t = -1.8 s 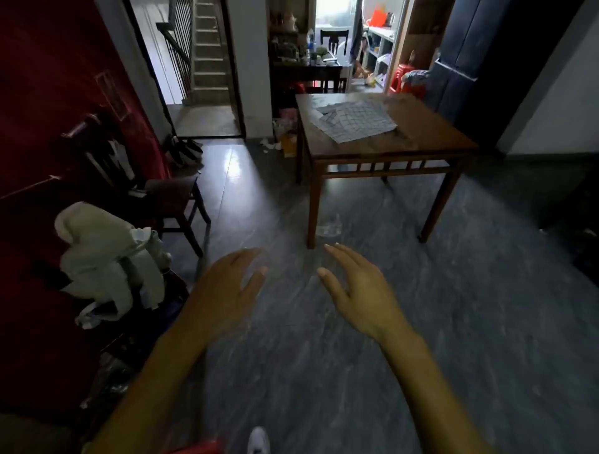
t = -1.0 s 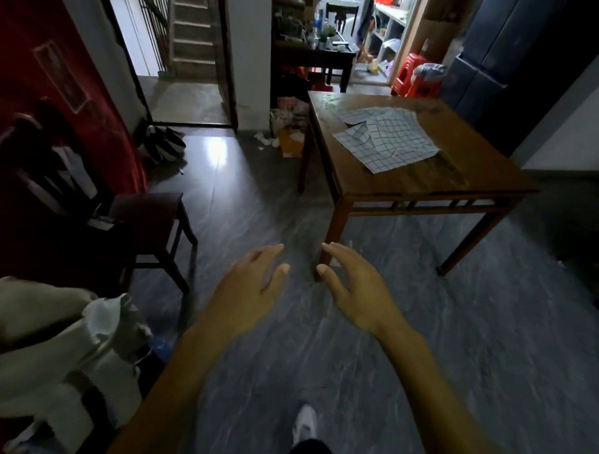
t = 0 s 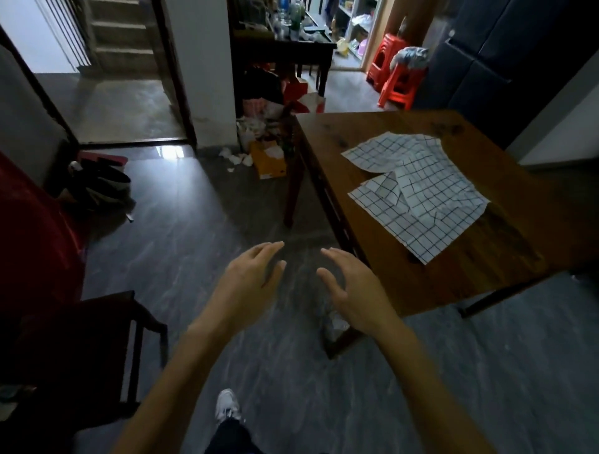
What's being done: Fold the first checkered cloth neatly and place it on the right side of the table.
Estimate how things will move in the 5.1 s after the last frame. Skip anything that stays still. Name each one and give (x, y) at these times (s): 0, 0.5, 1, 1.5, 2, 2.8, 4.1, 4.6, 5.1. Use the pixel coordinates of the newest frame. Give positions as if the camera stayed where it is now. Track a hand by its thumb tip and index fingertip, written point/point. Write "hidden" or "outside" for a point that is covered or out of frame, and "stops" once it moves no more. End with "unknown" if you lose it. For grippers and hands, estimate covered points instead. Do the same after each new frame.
white checkered cloth: (415, 171) (415, 171) (415, 171) (415, 171) (415, 171) (404, 175) (423, 165) (419, 147) (405, 188)
left hand: (285, 262)/(284, 238) (286, 170)/(291, 155) (335, 129)/(341, 123) (351, 119)/(360, 116) (343, 141)/(350, 140) (360, 131)/(368, 132) (385, 61)/(392, 59) (408, 1)/outside (437, 66)/(441, 66)
right hand: (318, 269)/(322, 246) (300, 181)/(308, 170) (351, 144)/(360, 141) (359, 127)/(369, 128) (347, 149)/(353, 148) (365, 128)/(365, 130) (457, 95)/(465, 103) (490, 44)/(500, 53) (513, 114)/(509, 125)

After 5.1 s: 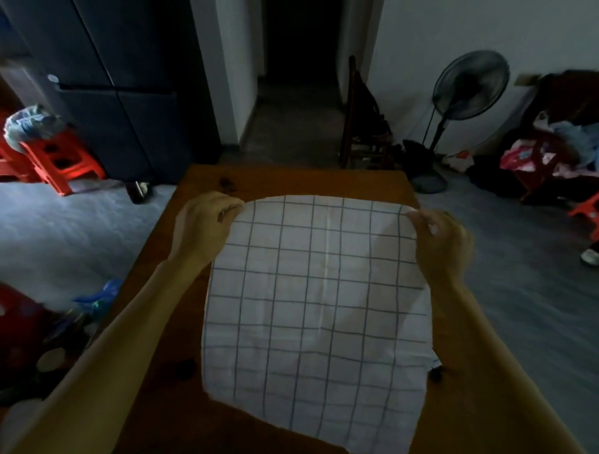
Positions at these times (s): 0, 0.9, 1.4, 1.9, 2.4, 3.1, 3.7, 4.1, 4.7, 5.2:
white checkered cloth: (318, 314) (327, 343) (332, 355) (327, 361) (320, 380) (323, 383) (321, 385) (320, 385) (320, 387) (319, 379)
left hand: (234, 209)/(236, 202) (269, 278)/(272, 273) (278, 365)/(276, 362) (301, 303)/(298, 293) (308, 333)/(295, 306) (293, 331)/(280, 309) (291, 332)/(277, 310) (298, 339)/(287, 316) (317, 332)/(313, 316) (319, 315)/(319, 318)
right hand: (415, 211)/(415, 220) (384, 301)/(387, 300) (418, 380)/(412, 370) (383, 356)/(372, 341) (327, 331)/(333, 311) (341, 334)/(346, 316) (348, 334)/(355, 318) (339, 335)/(341, 317) (329, 333)/(330, 311) (328, 317)/(327, 321)

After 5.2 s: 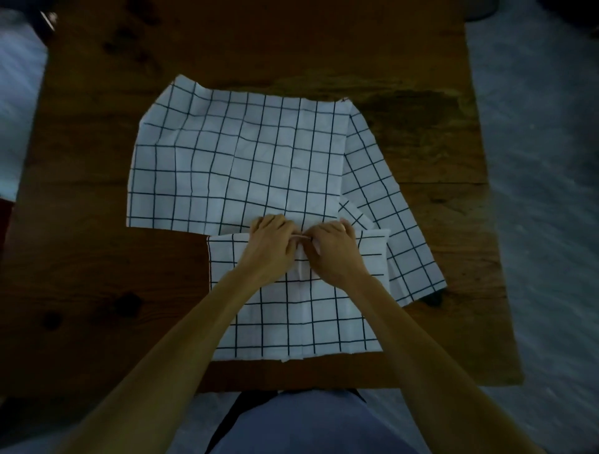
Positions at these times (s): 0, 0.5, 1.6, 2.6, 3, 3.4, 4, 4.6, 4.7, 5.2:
white checkered cloth: (299, 295) (294, 275) (270, 232) (293, 212) (293, 208) (303, 191) (311, 209) (295, 174) (292, 166) (301, 224)
left hand: (295, 237)/(296, 240) (295, 197)/(297, 200) (264, 152)/(261, 132) (257, 165)/(254, 124) (277, 149)/(294, 133) (228, 183)/(241, 174) (265, 158)/(278, 159) (256, 129)/(279, 108) (263, 133)/(291, 111) (275, 117)/(302, 131)
right hand: (307, 240)/(307, 242) (302, 202)/(305, 211) (271, 121)/(274, 111) (314, 121)/(319, 119) (296, 129)/(293, 116) (365, 101)/(369, 87) (348, 100)/(349, 88) (353, 133)/(316, 179) (353, 138)/(339, 130) (328, 139)/(318, 133)

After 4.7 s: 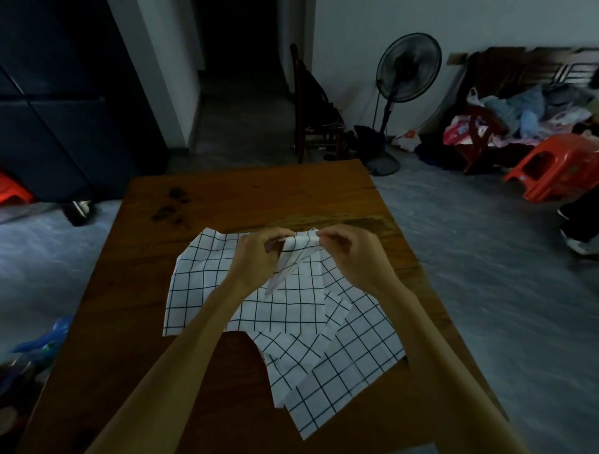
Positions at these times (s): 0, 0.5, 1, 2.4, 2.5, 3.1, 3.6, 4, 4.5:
white checkered cloth: (298, 255) (307, 280) (302, 271) (309, 250) (309, 250) (302, 254) (304, 248) (315, 245) (320, 247)
left hand: (281, 243)/(293, 232) (292, 233)/(301, 238) (282, 221)/(288, 222) (303, 241)/(301, 222) (305, 238)/(301, 220) (295, 221)/(299, 206) (297, 219)/(300, 207) (303, 234)/(304, 231) (286, 255)/(294, 260)
right hand: (322, 237)/(316, 236) (312, 240)/(307, 239) (330, 261)/(326, 260) (314, 224)/(313, 220) (316, 223)/(314, 221) (311, 226)/(303, 214) (315, 219)/(310, 210) (330, 212)/(330, 219) (334, 216)/(349, 234)

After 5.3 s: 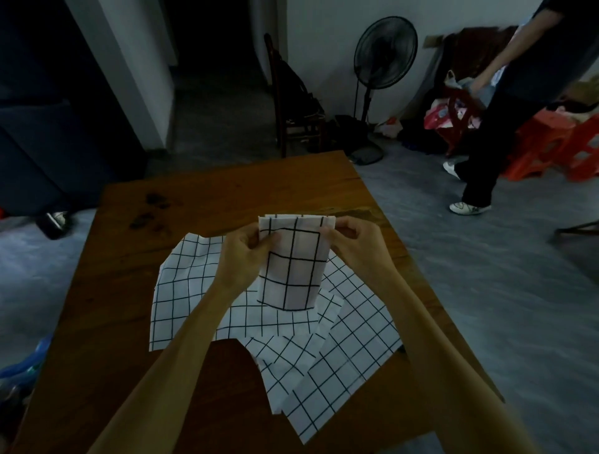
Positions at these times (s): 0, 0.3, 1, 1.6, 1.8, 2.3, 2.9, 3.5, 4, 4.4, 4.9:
white checkered cloth: (294, 262) (309, 263) (286, 265) (293, 267) (288, 269) (293, 273) (306, 334) (531, 383) outside outside (554, 186)
left hand: (279, 232)/(282, 226) (296, 231)/(284, 203) (268, 212)/(269, 208) (295, 228)/(302, 228) (269, 218)/(274, 216) (289, 241)/(296, 234) (272, 316)/(273, 320) (484, 352)/(494, 352) outside outside (533, 171)/(533, 177)
right hand: (321, 229)/(320, 231) (312, 232)/(317, 245) (320, 256)/(330, 278) (298, 241)/(295, 247) (316, 259)/(315, 272) (308, 259)/(305, 265) (337, 318)/(331, 321) (573, 364)/(559, 361) outside outside (573, 168)/(564, 183)

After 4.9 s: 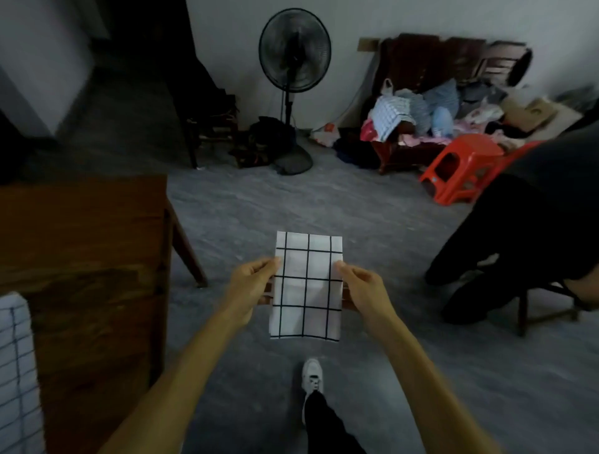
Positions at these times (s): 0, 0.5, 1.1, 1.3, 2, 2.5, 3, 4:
white checkered cloth: (307, 286) (291, 183) (221, 116) (189, 105) (75, 101) outside outside outside
left hand: (280, 259)/(286, 266) (275, 149)/(280, 152) (193, 86)/(199, 89) (159, 75)/(165, 78) (45, 56)/(47, 66) outside outside outside
right hand: (334, 260)/(327, 279) (310, 146)/(306, 156) (226, 78)/(224, 89) (191, 65)/(190, 75) (62, 50)/(66, 59) outside outside outside

